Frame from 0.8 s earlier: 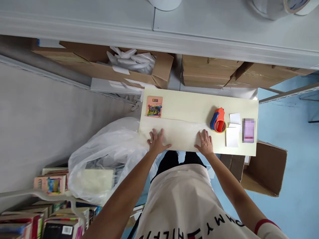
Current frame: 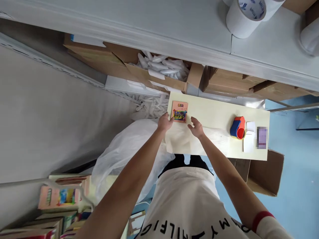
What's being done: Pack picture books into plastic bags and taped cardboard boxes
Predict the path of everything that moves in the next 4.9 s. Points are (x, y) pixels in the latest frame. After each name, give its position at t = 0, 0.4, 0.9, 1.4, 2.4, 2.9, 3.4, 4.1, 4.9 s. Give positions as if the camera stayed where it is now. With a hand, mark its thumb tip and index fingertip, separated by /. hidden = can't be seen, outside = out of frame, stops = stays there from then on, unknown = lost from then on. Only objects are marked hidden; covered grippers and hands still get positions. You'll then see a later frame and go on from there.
small peach picture book: (179, 112) (181, 110) (191, 110) (216, 136) (217, 139) (219, 141) (224, 140) (212, 136) (222, 138)
translucent white plastic bag: (195, 141) (195, 141) (195, 141) (195, 141) (195, 141) (202, 137) (204, 140) (198, 137) (211, 139)
left hand: (174, 118)/(172, 115) (175, 116)/(175, 115) (184, 116)/(185, 112) (208, 142)/(208, 133) (211, 148)/(213, 139) (213, 149)/(214, 140) (225, 148)/(223, 143) (210, 143)/(206, 138) (220, 141)/(220, 141)
right hand: (187, 125)/(190, 117) (185, 122)/(188, 113) (197, 117)/(196, 113) (220, 142)/(218, 138) (219, 145)/(226, 137) (222, 145)/(224, 143) (220, 148)/(221, 143) (207, 149)/(207, 139) (226, 147)/(225, 140)

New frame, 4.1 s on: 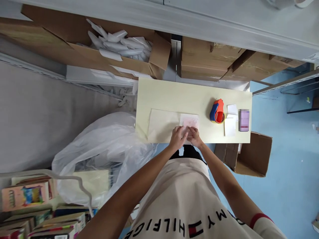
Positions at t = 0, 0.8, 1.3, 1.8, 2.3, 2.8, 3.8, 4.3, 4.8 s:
small peach picture book: (189, 124) (199, 124) (191, 123) (191, 123) (176, 118) (171, 116) (148, 92) (152, 94) (152, 94)
translucent white plastic bag: (173, 126) (185, 127) (184, 126) (186, 125) (176, 120) (171, 118) (149, 94) (152, 97) (152, 97)
left hand: (186, 131)/(184, 126) (198, 128)/(199, 129) (187, 128)/(188, 126) unknown
right hand: (186, 138)/(187, 128) (203, 133)/(203, 126) (188, 136)/(191, 126) (192, 135)/(192, 129) (170, 136)/(177, 122) (172, 129)/(179, 121) (156, 110)/(157, 101) (161, 125)/(168, 114) (183, 149)/(184, 142)

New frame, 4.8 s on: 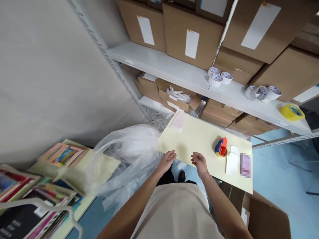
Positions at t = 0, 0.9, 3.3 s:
left hand: (176, 155)/(175, 153) outside unknown
right hand: (191, 156)/(193, 154) outside outside

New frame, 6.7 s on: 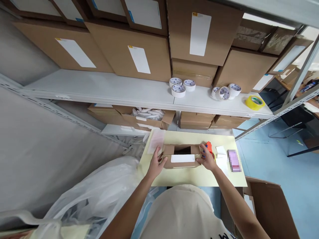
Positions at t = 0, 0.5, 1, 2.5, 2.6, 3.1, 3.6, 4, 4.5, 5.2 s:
small cardboard box with white labels: (182, 156) (182, 154) (182, 151) (184, 153) (186, 158) (189, 163) (185, 165) (186, 166) (186, 162) (187, 163)
orange and blue tape dispenser: (209, 149) (209, 149) (209, 149) (213, 143) (216, 142) (198, 155) (195, 159) (193, 159) (200, 162) (201, 162)
left hand: (165, 156)/(159, 146) (167, 154)/(169, 146) (168, 150)/(168, 142) (181, 164)/(181, 149) (182, 169)/(183, 152) (187, 174)/(187, 154) (184, 153)/(188, 154) (179, 152)/(181, 157) (167, 156)/(169, 161) (178, 179)/(173, 147)
right hand: (197, 159)/(200, 144) (197, 156)/(196, 150) (197, 151)/(196, 145) (214, 151)/(212, 145) (219, 149)/(217, 144) (204, 149)/(205, 151) (202, 152)/(203, 154) (201, 154)/(202, 155) (202, 156)/(204, 158) (203, 158)/(204, 158)

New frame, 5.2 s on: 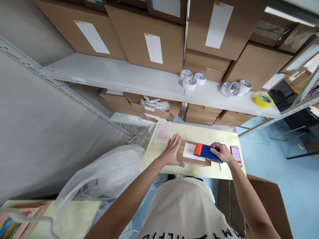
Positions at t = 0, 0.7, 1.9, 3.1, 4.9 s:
small cardboard box with white labels: (193, 153) (182, 149) (179, 155) (176, 154) (185, 157)
orange and blue tape dispenser: (207, 152) (216, 149) (206, 151) (213, 150) (213, 150)
left hand: (184, 167)/(180, 137) (171, 161)/(173, 139) (197, 161)/(201, 154) (168, 152)/(155, 148) (176, 158)/(171, 144)
right hand: (209, 149)/(209, 149) (219, 147)/(217, 146) (208, 150)/(209, 149) (198, 161)/(201, 147) (201, 159)/(205, 149)

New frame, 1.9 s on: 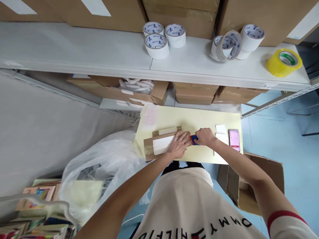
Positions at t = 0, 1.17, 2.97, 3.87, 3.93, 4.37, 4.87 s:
small cardboard box with white labels: (163, 144) (162, 142) (170, 146) (168, 150) (168, 149) (171, 143) (174, 141)
orange and blue tape dispenser: (194, 139) (207, 135) stops
left hand: (185, 149)/(190, 141) (151, 141)/(138, 136) (158, 149)/(155, 132) (155, 158)/(152, 136) (156, 157)/(151, 136) (160, 155)/(153, 137) (166, 152)/(158, 135)
right hand: (195, 139)/(198, 137) (187, 149)/(190, 134) (186, 149)/(193, 138) (174, 160)/(190, 142) (174, 159)/(190, 141) (185, 141)/(191, 131) (179, 141)/(182, 129)

